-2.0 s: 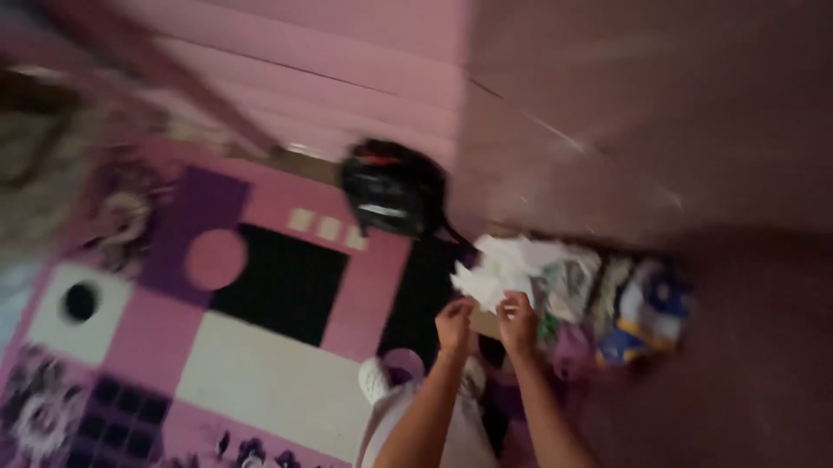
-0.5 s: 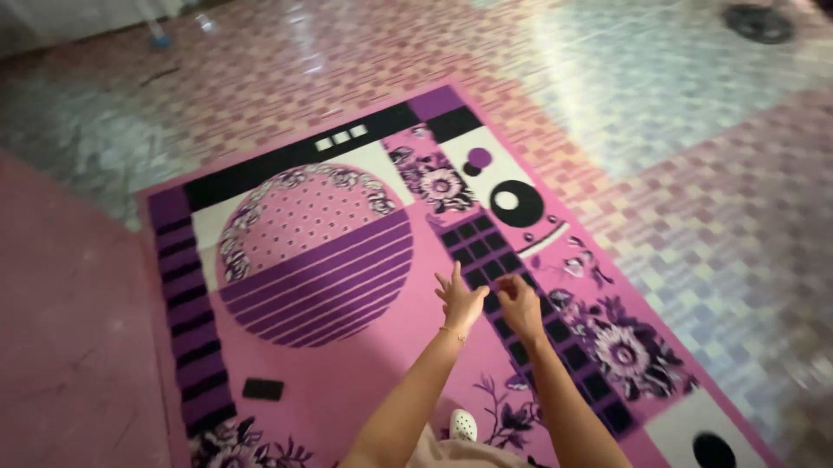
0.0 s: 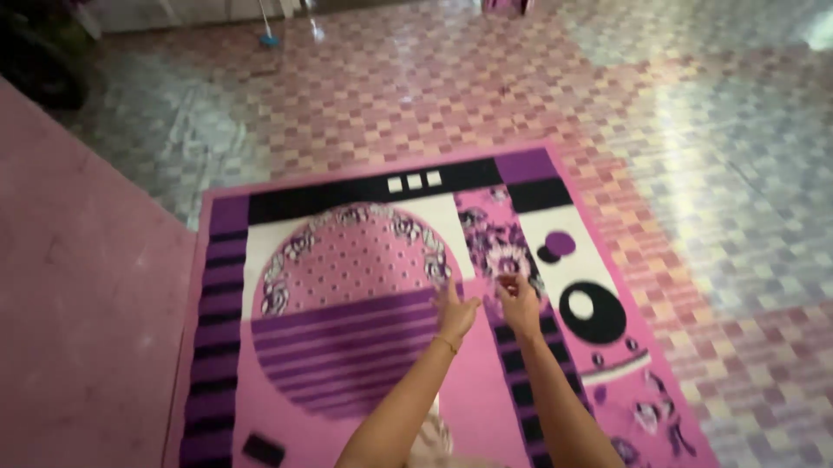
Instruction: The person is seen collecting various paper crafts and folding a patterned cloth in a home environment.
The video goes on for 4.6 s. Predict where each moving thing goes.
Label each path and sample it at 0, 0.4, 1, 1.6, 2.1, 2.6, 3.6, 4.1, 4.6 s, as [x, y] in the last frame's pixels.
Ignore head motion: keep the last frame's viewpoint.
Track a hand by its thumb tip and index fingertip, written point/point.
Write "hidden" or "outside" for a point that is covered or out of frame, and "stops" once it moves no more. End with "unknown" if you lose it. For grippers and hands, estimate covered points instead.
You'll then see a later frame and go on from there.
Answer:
left hand: [480, 297]/[449, 272] [455, 170]/[432, 156] [416, 43]/[408, 45] outside outside outside outside outside outside
right hand: [499, 286]/[500, 277] [478, 167]/[479, 160] [433, 36]/[435, 33] outside outside outside outside outside outside

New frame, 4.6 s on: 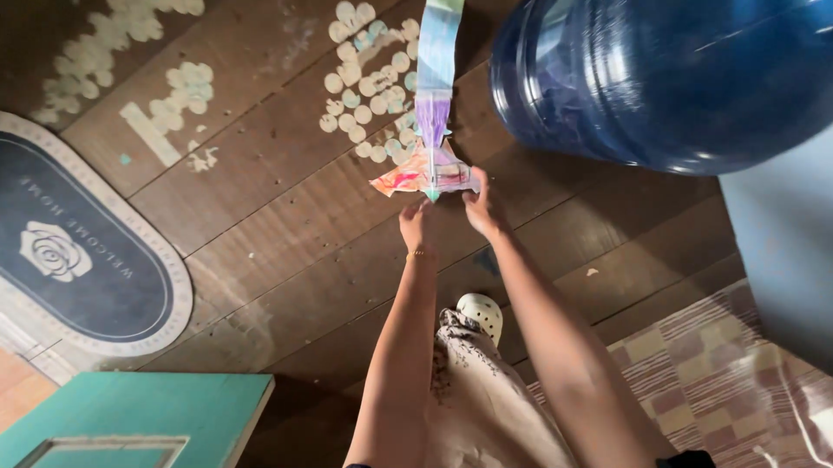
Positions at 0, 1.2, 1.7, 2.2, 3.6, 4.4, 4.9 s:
colorful paper kite with pastel tail: [431, 159] hidden hidden hidden outside outside outside
left hand: [428, 198]/[425, 199] outside/[478, 401] unknown
right hand: [464, 191]/[474, 167] outside unknown

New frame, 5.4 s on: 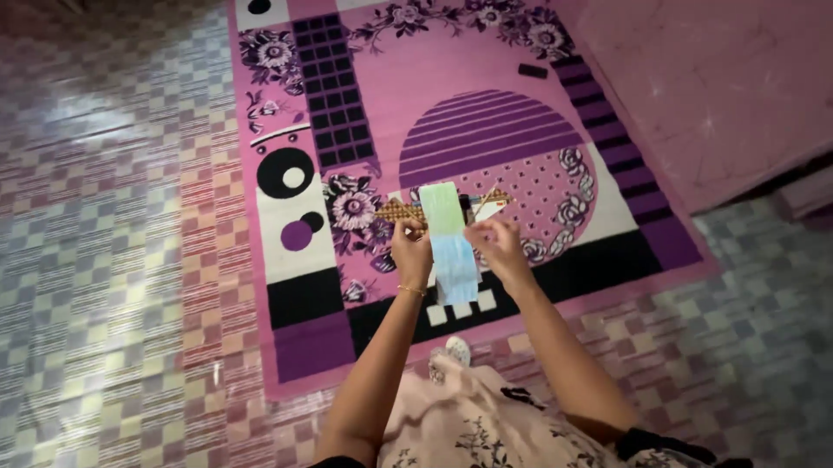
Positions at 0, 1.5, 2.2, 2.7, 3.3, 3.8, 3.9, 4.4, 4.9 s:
colorful paper kite with pastel tail: [449, 234] outside outside outside outside outside outside outside outside
left hand: [432, 226]/[419, 231] outside outside outside outside outside outside outside outside
right hand: [470, 232]/[478, 227] outside outside outside outside outside outside outside outside

